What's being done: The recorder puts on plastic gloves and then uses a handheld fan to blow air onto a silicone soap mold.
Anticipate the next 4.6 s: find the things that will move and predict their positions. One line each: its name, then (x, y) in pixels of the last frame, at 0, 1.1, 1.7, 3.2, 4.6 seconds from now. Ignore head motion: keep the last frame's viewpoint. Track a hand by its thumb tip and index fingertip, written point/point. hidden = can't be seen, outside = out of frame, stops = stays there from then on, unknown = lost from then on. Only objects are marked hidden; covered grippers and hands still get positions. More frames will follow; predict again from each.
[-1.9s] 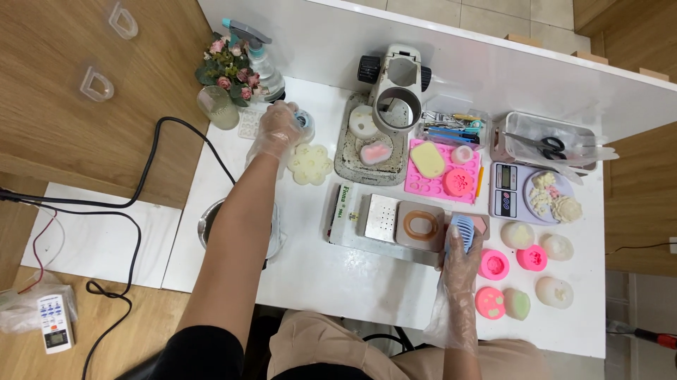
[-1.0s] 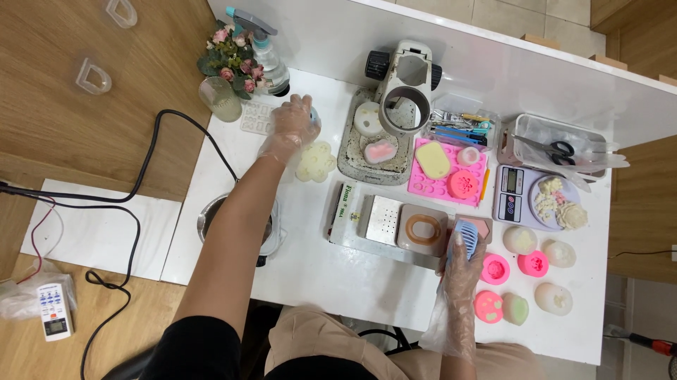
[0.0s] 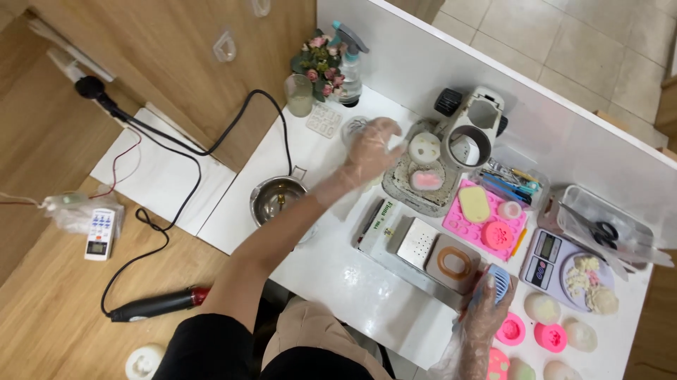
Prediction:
left hand: (404, 145)/(398, 137) (214, 284)/(194, 259) (394, 231)/(389, 220) (417, 208)/(409, 201) (407, 204)/(404, 199)

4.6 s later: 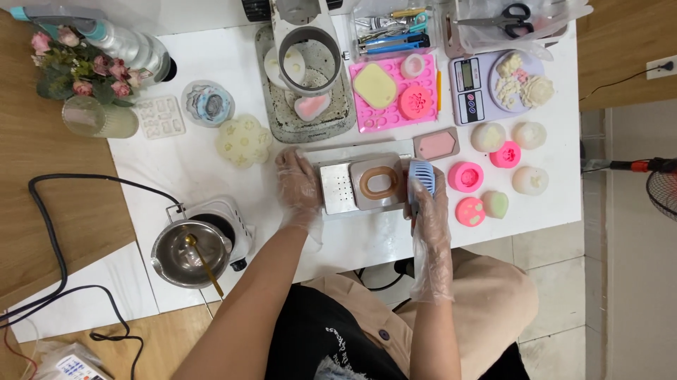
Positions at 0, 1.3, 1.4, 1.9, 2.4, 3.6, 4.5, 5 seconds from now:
right hand: (416, 181)/(420, 166) (421, 169)/(418, 162) (422, 169)/(417, 162) (424, 172)/(415, 165) (422, 174)/(414, 164) (431, 173)/(414, 163) (441, 163)/(412, 157) (435, 175)/(421, 162)

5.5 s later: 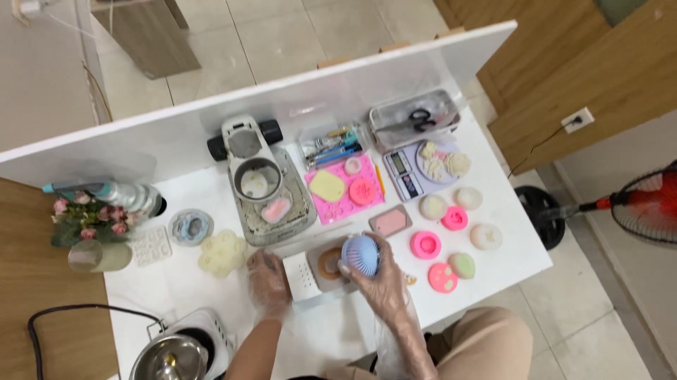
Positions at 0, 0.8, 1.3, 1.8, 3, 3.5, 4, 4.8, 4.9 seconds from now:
blue handheld fan: (361, 255) hidden hidden (330, 263) (345, 288) (334, 278) (372, 264) (364, 276) (358, 283)

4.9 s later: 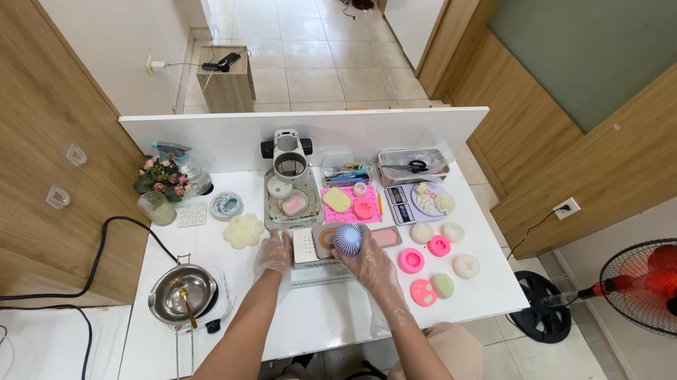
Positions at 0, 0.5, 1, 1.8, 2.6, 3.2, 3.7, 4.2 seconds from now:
blue handheld fan: (348, 240) (347, 238) (350, 232) (334, 229) (352, 227) (354, 222) (370, 223) (361, 220)
left hand: (287, 233)/(277, 232) (287, 237)/(277, 236) (288, 237)/(277, 234) (289, 240)/(278, 237) (287, 237)/(271, 235) (286, 234)/(272, 248) stops
right hand: (334, 254)/(364, 223) (332, 249)/(360, 226) (335, 245)/(361, 221) (321, 249)/(345, 215) (350, 244)/(363, 224) (349, 237)/(369, 224) (365, 239)/(376, 228) (353, 240)/(361, 233)

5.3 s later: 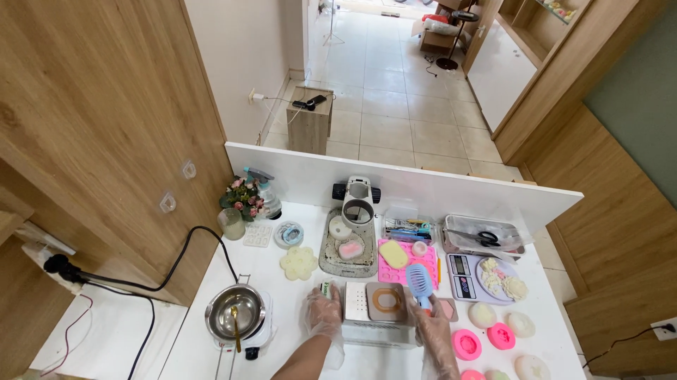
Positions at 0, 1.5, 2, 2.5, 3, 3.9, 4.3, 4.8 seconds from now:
blue handheld fan: (419, 283) (412, 284) (431, 280) (429, 283) (428, 288) (432, 293) (418, 293) (416, 291)
right hand: (412, 303)/(424, 293) (411, 302)/(412, 300) (423, 299)/(427, 295) (422, 302)/(427, 296) (426, 310)/(431, 302) (446, 310)/(435, 312) (431, 309)/(423, 309) (425, 307)/(420, 303)

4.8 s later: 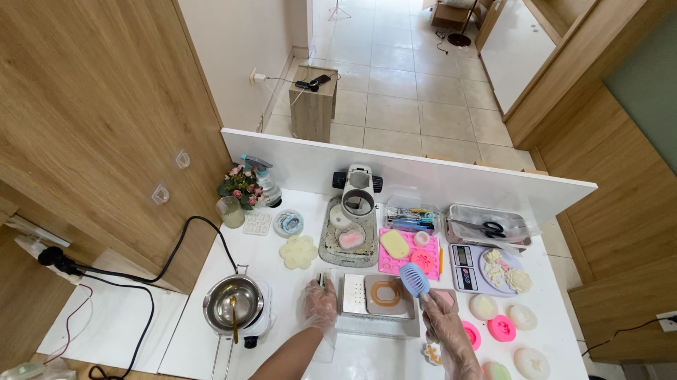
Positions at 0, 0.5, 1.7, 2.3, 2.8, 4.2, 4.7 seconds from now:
blue handheld fan: (415, 281) (425, 281) (428, 279) (414, 287) (422, 291) (440, 275) (439, 279)
left hand: (327, 277)/(319, 287) (326, 276)/(318, 285) (325, 277)/(319, 287) (325, 276)/(319, 285) (326, 279)/(318, 289) (341, 269)/(328, 268) (340, 270)/(329, 270)
right hand: (423, 297)/(418, 292) (432, 298)/(425, 301) (436, 296)/(428, 297) (426, 303)/(420, 302) (434, 305)/(426, 306) (420, 286)/(422, 275) (416, 287)/(423, 287)

